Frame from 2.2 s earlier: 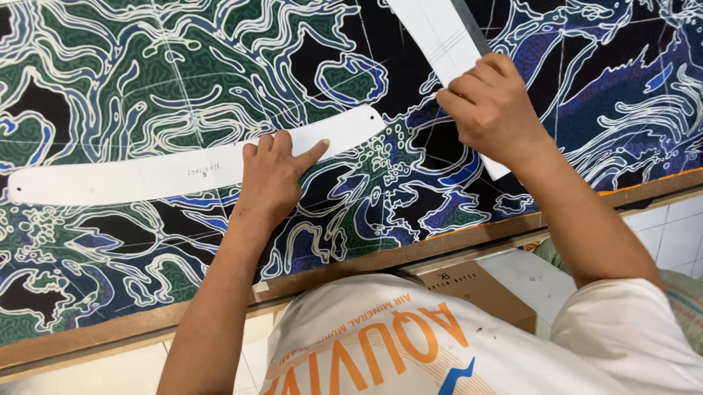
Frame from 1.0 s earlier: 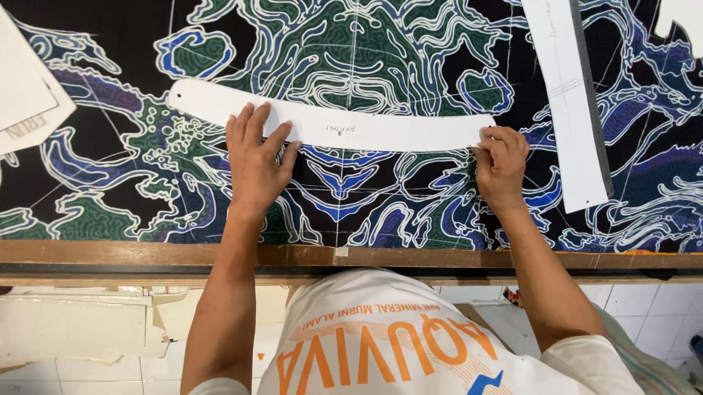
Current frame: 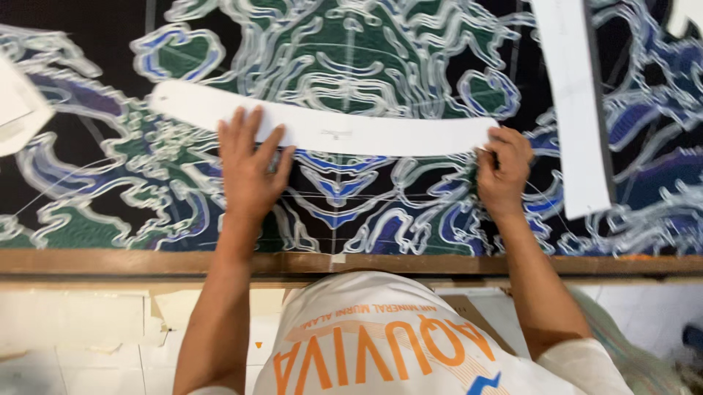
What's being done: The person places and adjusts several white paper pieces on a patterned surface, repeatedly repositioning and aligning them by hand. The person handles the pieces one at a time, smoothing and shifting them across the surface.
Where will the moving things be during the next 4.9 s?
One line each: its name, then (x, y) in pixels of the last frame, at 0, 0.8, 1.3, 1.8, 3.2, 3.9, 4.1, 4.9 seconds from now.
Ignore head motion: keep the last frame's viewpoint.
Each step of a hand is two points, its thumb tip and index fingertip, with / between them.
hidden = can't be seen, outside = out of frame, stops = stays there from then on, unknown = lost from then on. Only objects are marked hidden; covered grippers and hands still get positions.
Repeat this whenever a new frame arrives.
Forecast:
narrow curved white paper strip: (331, 133) (324, 142) (317, 148) stops
small white tailor's chalk: (438, 133) (337, 91) hidden hidden hidden hidden hidden hidden
left hand: (292, 150)/(283, 130) (259, 134)/(231, 105) (261, 135)/(227, 101) (258, 135)/(221, 97) (264, 134)/(228, 99) (270, 137)/(228, 99) (267, 137)/(228, 104) (266, 138)/(221, 108)
right hand: (480, 150)/(488, 148) (349, 96)/(339, 88) (179, 100)/(160, 99) (182, 90)/(172, 86) (178, 94)/(151, 93) (188, 95)/(170, 92) (185, 105)/(174, 102) (189, 73)/(187, 71)

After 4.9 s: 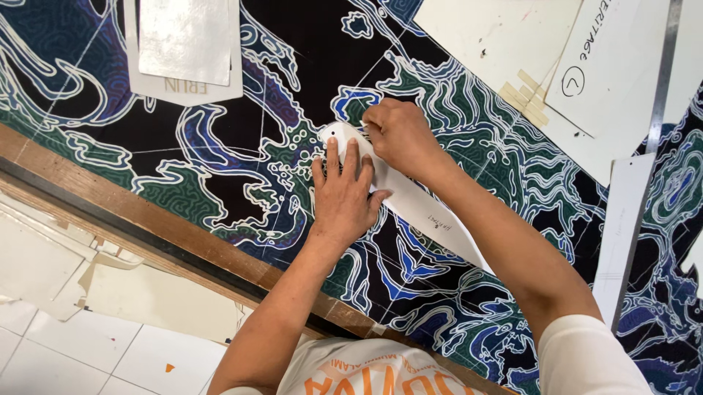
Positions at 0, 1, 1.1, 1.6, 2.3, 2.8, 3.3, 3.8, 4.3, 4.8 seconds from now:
narrow curved white paper strip: (433, 219) (435, 227) (435, 226) (444, 223) (453, 221) (452, 227) (461, 228) (453, 225) (452, 224) (434, 221)
left hand: (387, 193)/(367, 157) (399, 210)/(366, 169) (399, 210)/(378, 175) (450, 246)/(454, 231) (456, 249)/(478, 236) (492, 282)/(504, 271) (501, 282)/(521, 273) (502, 286)/(511, 278) (503, 286)/(516, 279) (485, 283)/(505, 274)
right hand: (369, 126)/(367, 124) (480, 242)/(473, 235) (492, 240)/(485, 228) (459, 224)/(458, 215) (527, 265)/(523, 255) (508, 264)/(513, 256) (530, 280)/(530, 273) (535, 274)/(534, 266) (527, 276)/(531, 271) (519, 280)/(522, 282)

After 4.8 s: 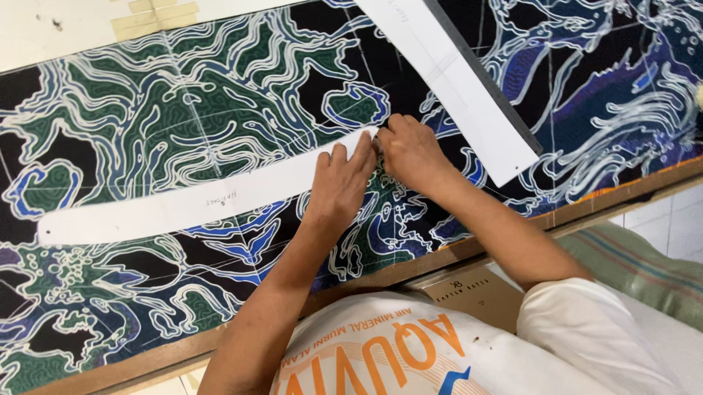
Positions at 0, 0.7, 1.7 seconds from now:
narrow curved white paper strip: (220, 200) (240, 178) outside
left hand: (353, 180)/(368, 150) (272, 188)/(267, 156) outside
right hand: (382, 143)/(386, 143) (511, 197)/(510, 194) (466, 130)/(507, 94)

